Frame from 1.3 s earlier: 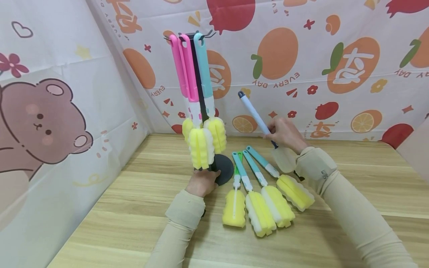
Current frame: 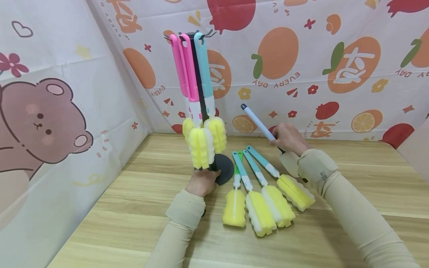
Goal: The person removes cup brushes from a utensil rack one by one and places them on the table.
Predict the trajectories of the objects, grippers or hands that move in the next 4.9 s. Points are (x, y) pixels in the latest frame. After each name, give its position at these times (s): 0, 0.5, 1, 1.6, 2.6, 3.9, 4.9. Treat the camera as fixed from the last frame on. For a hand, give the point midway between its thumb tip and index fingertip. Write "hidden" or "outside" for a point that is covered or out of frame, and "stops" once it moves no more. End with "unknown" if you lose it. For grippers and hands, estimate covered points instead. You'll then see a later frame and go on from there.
white sponge brush with pale blue handle: (272, 138) (273, 142) (275, 145) (276, 150) (278, 154) (279, 161) (280, 162)
right hand: (260, 141) (262, 146) (263, 149) (265, 156) (269, 162) (270, 161) (262, 143)

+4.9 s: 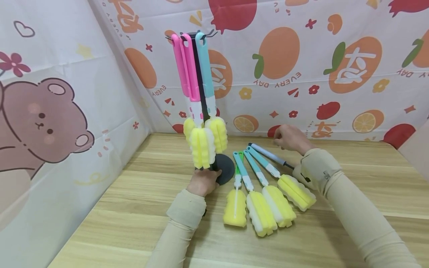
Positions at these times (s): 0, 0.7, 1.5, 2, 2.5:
right hand: (263, 143) (258, 136) (252, 133) (248, 128) (241, 124)

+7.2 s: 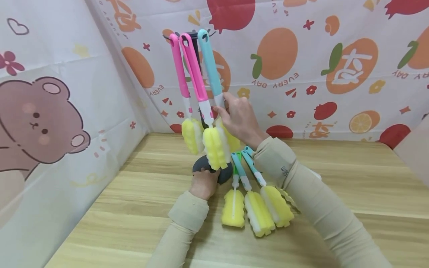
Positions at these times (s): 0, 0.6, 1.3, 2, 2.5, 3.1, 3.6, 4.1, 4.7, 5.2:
yellow sponge brush with teal handle: (219, 95) (223, 94) (230, 98) (237, 101) (240, 106) (242, 111) (243, 117) (245, 122) (246, 127) (247, 131)
right hand: (204, 107) (209, 106) (216, 108) (224, 111) (228, 115) (229, 119) (230, 122) (232, 126) (234, 131) (234, 134)

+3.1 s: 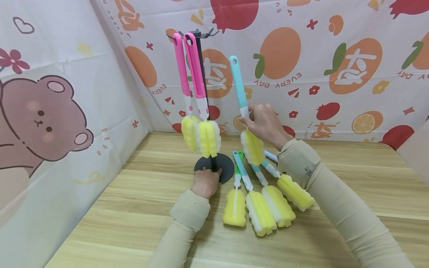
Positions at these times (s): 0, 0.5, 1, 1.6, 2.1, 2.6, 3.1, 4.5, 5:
yellow sponge brush with teal handle: (244, 111) (246, 116) (247, 121) (248, 126) (249, 131) (250, 134) (251, 140) (253, 148) (254, 152)
right hand: (231, 118) (232, 122) (235, 126) (236, 130) (236, 133) (236, 138) (237, 142) (239, 150) (240, 153)

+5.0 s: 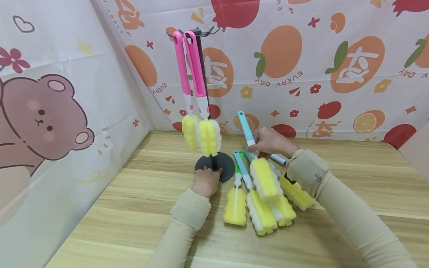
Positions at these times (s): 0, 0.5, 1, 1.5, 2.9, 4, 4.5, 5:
yellow sponge brush with teal handle: (254, 151) (255, 155) (254, 158) (254, 162) (255, 171) stops
right hand: (240, 153) (241, 157) (241, 160) (240, 164) (243, 173) (243, 173) (242, 168) (240, 159)

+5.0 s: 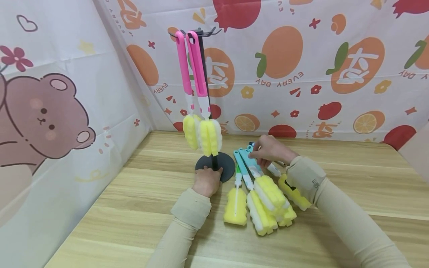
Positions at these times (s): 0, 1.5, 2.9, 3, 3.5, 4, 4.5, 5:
right hand: (240, 159) (231, 138) (217, 116) (217, 116) (214, 113) (209, 111) (201, 107) (197, 106)

